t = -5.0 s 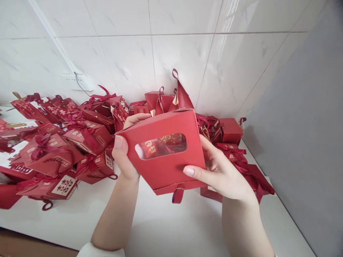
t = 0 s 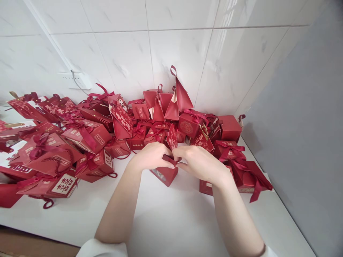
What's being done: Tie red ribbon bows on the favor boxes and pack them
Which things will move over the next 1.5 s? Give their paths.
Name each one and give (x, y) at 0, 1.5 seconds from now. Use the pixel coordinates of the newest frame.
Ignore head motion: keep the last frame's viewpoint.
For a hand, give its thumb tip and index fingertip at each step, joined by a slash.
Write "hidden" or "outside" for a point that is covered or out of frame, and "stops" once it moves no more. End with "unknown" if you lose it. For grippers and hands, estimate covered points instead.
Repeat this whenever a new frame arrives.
left hand: (174, 167)/(172, 164) (169, 164)/(164, 163)
right hand: (181, 162)/(180, 164) (180, 157)/(178, 157)

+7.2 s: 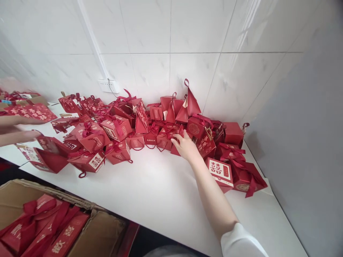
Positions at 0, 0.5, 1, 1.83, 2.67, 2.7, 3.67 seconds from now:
red floral favor box with gold characters: (177, 145) (183, 149) (181, 151) (181, 150) (182, 123) (182, 125) (184, 127)
right hand: (174, 139)/(176, 135) (193, 145)/(189, 131) (188, 143)/(186, 144) (193, 125)/(195, 118) (199, 121)/(189, 120) (200, 121)/(190, 118) (184, 129)/(197, 115)

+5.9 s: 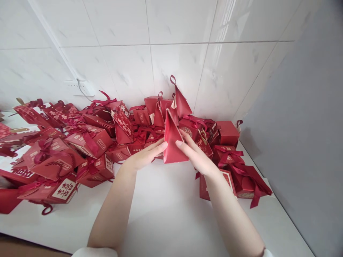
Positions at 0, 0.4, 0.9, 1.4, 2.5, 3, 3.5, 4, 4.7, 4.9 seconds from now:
red floral favor box with gold characters: (174, 141) (170, 148) (167, 150) (173, 152) (173, 138) (163, 152) (164, 151) (165, 156) (175, 154) (175, 152)
left hand: (165, 144)/(171, 140) (163, 144)/(166, 138) (159, 136)/(163, 136) (165, 133)/(167, 133) (171, 140)/(170, 130) (171, 163)/(165, 125) (176, 162)/(165, 124) (171, 178)/(171, 132) (182, 173)/(178, 131) (181, 169)/(175, 130)
right hand: (176, 145)/(179, 129) (181, 146)/(183, 132) (181, 144)/(184, 144) (187, 133)/(183, 143) (179, 139)/(176, 125) (183, 151)/(176, 142) (181, 153)/(182, 148) (184, 145)/(187, 149) (179, 142)/(178, 131) (186, 138)/(186, 134)

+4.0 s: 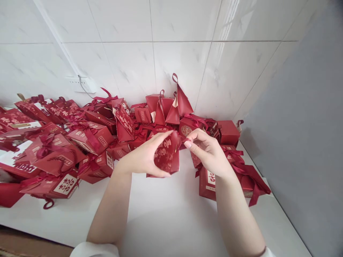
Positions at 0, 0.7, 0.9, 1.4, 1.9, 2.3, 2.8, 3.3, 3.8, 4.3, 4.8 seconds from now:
red floral favor box with gold characters: (166, 153) (176, 151) (176, 150) (182, 164) (175, 173) (173, 163) (170, 167) (176, 169) (170, 169) (172, 165) (171, 163)
left hand: (172, 175)/(173, 129) (183, 170)/(180, 129) (182, 167)/(177, 128) (179, 156)/(180, 137) (180, 157)/(175, 165) (173, 141)/(175, 146) (172, 143)/(172, 147) (175, 139)/(174, 147) (172, 136)/(170, 144) (171, 138)/(170, 143) (166, 136)/(165, 141)
right hand: (186, 143)/(189, 146) (181, 140)/(179, 129) (187, 136)/(188, 132) (182, 147)/(182, 139) (182, 151)/(181, 145) (181, 146)/(176, 141) (182, 149)/(172, 146) (181, 148)/(174, 148) (177, 150)/(172, 143) (179, 148)/(172, 142) (178, 147)/(173, 135)

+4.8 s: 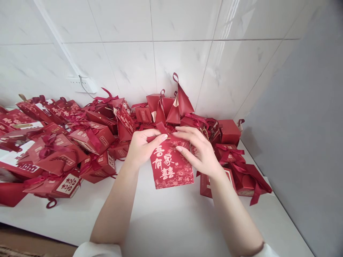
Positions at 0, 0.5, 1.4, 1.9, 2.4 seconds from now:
red floral favor box with gold characters: (172, 162) (175, 160) (169, 154) (179, 152) (182, 143)
left hand: (167, 136)/(166, 141) (174, 143)/(172, 145) (166, 135)/(163, 137) (165, 128)/(169, 126) (168, 128)/(184, 138)
right hand: (179, 147)/(174, 134) (179, 142)/(181, 145) (183, 152)/(179, 136) (187, 133)/(185, 135) (200, 124)/(190, 130)

